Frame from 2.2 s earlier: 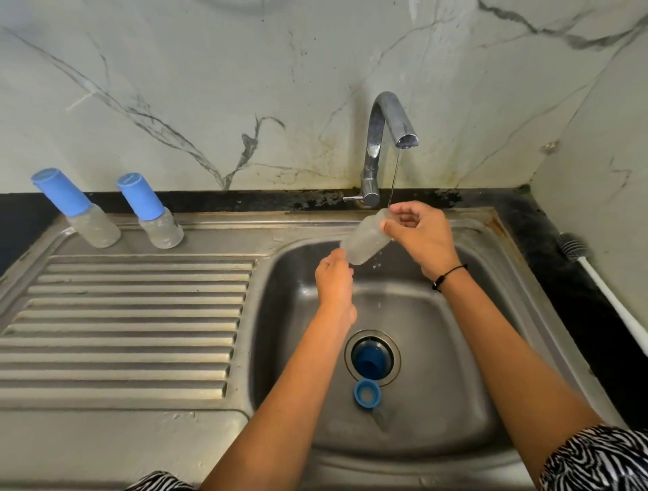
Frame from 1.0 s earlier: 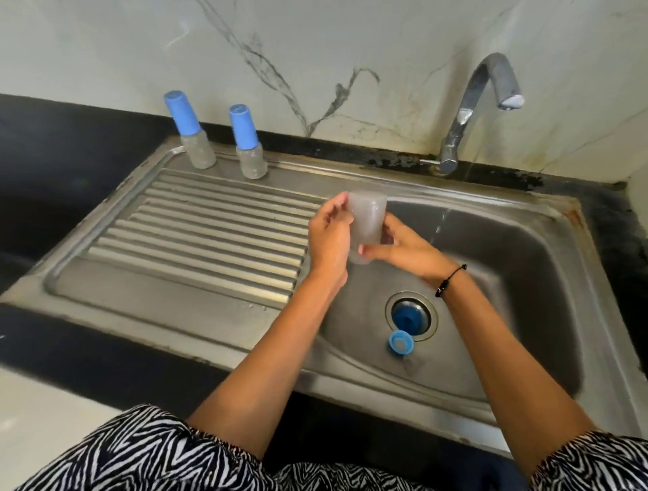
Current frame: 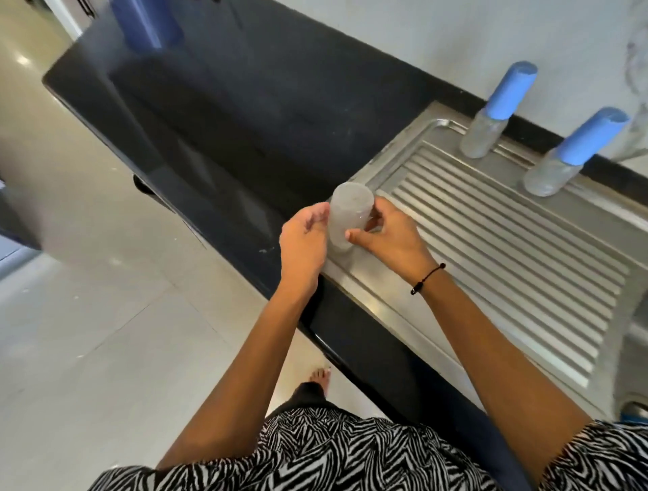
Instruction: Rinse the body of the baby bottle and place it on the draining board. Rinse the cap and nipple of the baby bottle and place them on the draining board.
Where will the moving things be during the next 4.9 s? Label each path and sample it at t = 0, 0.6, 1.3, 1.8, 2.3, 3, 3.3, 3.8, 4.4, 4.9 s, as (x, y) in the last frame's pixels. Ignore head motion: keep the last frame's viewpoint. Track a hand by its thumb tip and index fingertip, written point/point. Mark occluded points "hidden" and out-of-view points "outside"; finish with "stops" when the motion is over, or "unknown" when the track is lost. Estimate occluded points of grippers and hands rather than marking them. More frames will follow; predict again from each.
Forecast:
blue dome bottle cap: (635, 413) (635, 413) (635, 413) (635, 413) (635, 413) (632, 422) outside outside outside outside
left hand: (320, 218)/(334, 205) (314, 219)/(320, 207) (446, 305)/(460, 295) outside outside outside outside outside outside outside
right hand: (345, 231)/(356, 205) (334, 234)/(350, 198) (480, 322)/(467, 284) outside outside outside outside outside outside outside

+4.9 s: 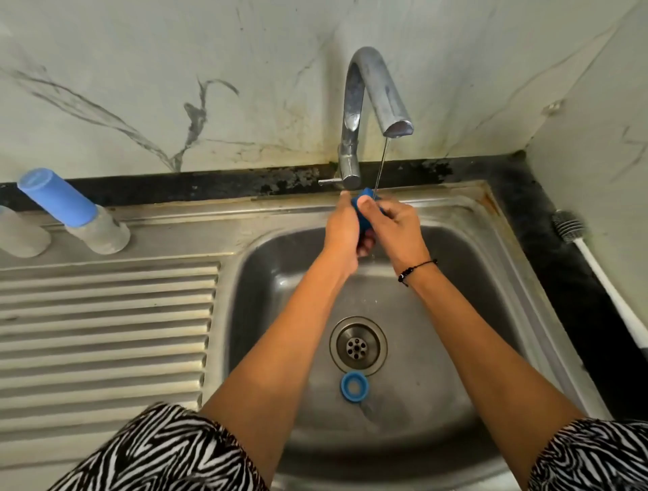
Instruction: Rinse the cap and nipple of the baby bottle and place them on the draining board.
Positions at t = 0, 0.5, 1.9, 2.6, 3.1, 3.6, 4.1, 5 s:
blue dome bottle cap: (363, 210) (362, 207) (372, 206) (375, 199) (371, 219) (372, 224) (303, 319) (71, 490)
left hand: (350, 198)/(370, 213) (349, 189)/(364, 207) (356, 226)/(370, 225) (356, 181)/(382, 197) (351, 203)/(372, 217) (352, 211)/(368, 221) (276, 304)/(293, 292) outside/(35, 480)
right hand: (360, 194)/(362, 225) (352, 213)/(365, 221) (352, 208)/(370, 201) (373, 207)/(386, 185) (380, 195)/(357, 214) (377, 205)/(364, 219) (301, 339)/(299, 300) outside/(70, 457)

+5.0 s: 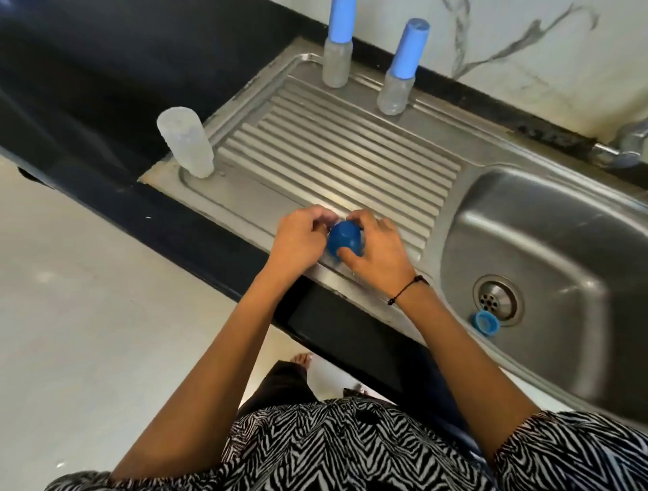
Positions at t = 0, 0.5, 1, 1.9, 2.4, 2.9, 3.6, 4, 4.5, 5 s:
light blue screw ring: (487, 323) (487, 323) (487, 323) (539, 261) outside outside (639, 176) (632, 182) (638, 179) outside
left hand: (315, 224)/(336, 218) (423, 219)/(448, 219) (515, 308)/(520, 310) (547, 254)/(555, 257) outside (642, 162)/outside (639, 156)/outside (633, 163)/(645, 187) (643, 163)/outside (636, 161)/outside
right hand: (340, 250)/(349, 221) (445, 275)/(438, 238) (506, 324)/(503, 313) (539, 267)/(537, 269) outside/(647, 186) (646, 194)/(645, 173) (633, 188)/(631, 171) (635, 191)/(628, 179) (642, 186)/(637, 174) (645, 182)/(646, 168)

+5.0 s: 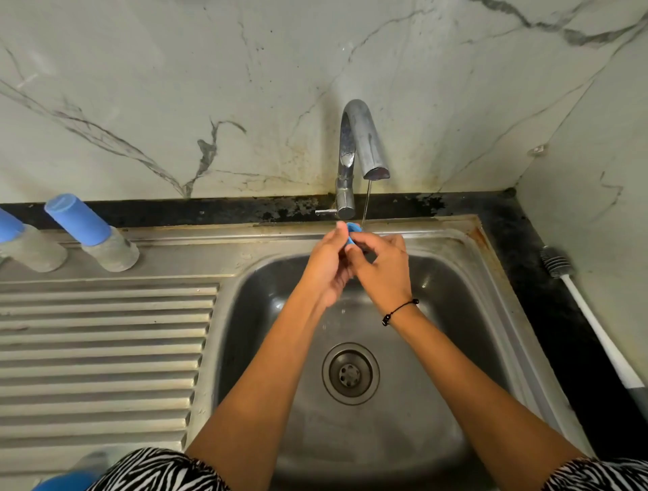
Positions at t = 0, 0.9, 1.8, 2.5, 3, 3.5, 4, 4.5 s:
light blue screw ring: (353, 233) (366, 261) (350, 250) (356, 260) (347, 256) (343, 285) (271, 367) outside
left hand: (338, 222)/(359, 232) (357, 259)/(371, 258) (344, 251)/(347, 251) (323, 278)/(331, 270) (342, 283)/(351, 275) (317, 315)/(331, 281) (227, 420)/(250, 378) outside
right hand: (349, 243)/(345, 228) (374, 276)/(369, 264) (353, 262)/(348, 243) (371, 253)/(358, 253) (366, 272)/(357, 254) (336, 308)/(333, 269) (263, 396)/(264, 364) outside

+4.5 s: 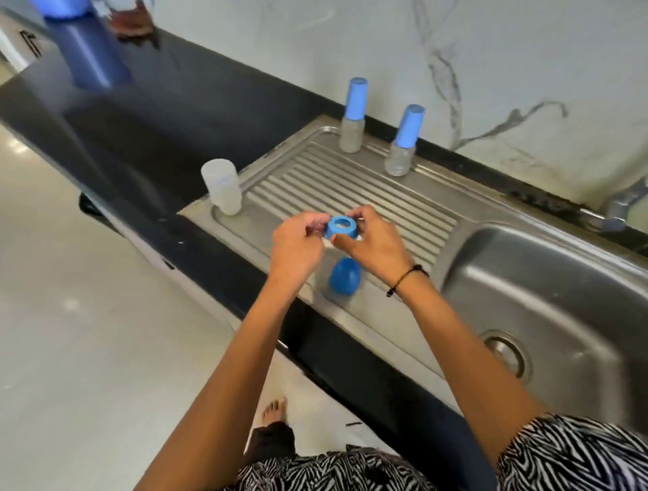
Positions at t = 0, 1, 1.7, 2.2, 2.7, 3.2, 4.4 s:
light blue screw ring: (341, 228) (255, 230) (255, 230) hidden hidden hidden hidden
clear silicone nipple: hidden hidden hidden hidden (560, 285) (630, 252) (638, 242)
left hand: (311, 234)/(329, 220) (277, 213)/(296, 202) (508, 328)/(524, 327) (503, 331)/(513, 333) (533, 293)/(548, 290) (639, 257)/(635, 248) (594, 252)/(620, 242)
right hand: (332, 234)/(345, 215) (290, 228)/(295, 210) (530, 341)/(519, 330) (506, 348)/(505, 347) (565, 289)/(563, 289) (627, 262)/(618, 261) (623, 237)/(629, 237)

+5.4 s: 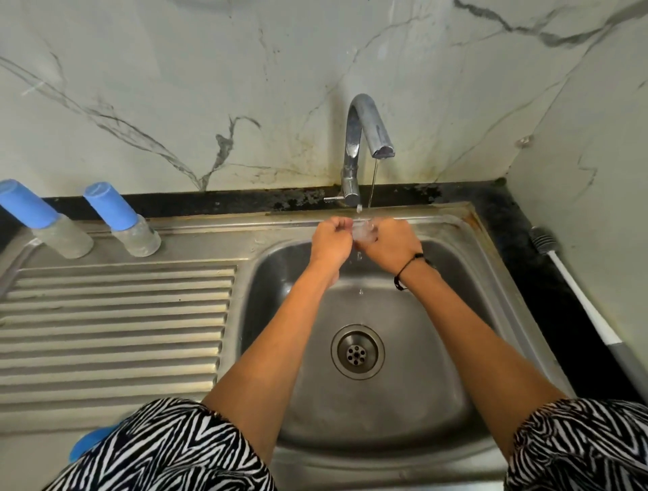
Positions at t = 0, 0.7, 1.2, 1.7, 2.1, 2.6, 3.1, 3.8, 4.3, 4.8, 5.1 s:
clear silicone nipple: (362, 230) (362, 225) (378, 221) (364, 209) (363, 211) (367, 203) (365, 207) (370, 210) (368, 212) (363, 213) (362, 222)
left hand: (347, 234)/(357, 224) (349, 228)/(357, 223) (374, 205)/(366, 216) (355, 186)/(366, 216) (354, 208)/(374, 213) (366, 217)/(372, 209) (358, 204)/(375, 208) (355, 197)/(383, 213) (369, 213)/(375, 214) (352, 207)/(377, 221) (357, 250)/(368, 252)
right hand: (357, 228)/(362, 227) (352, 232)/(357, 218) (359, 241)/(368, 207) (348, 225)/(358, 196) (362, 211)/(369, 219) (352, 218)/(363, 191) (356, 215)/(356, 206) (356, 212)/(363, 203) (354, 224)/(355, 198) (351, 219)/(360, 213) (356, 229)/(358, 215)

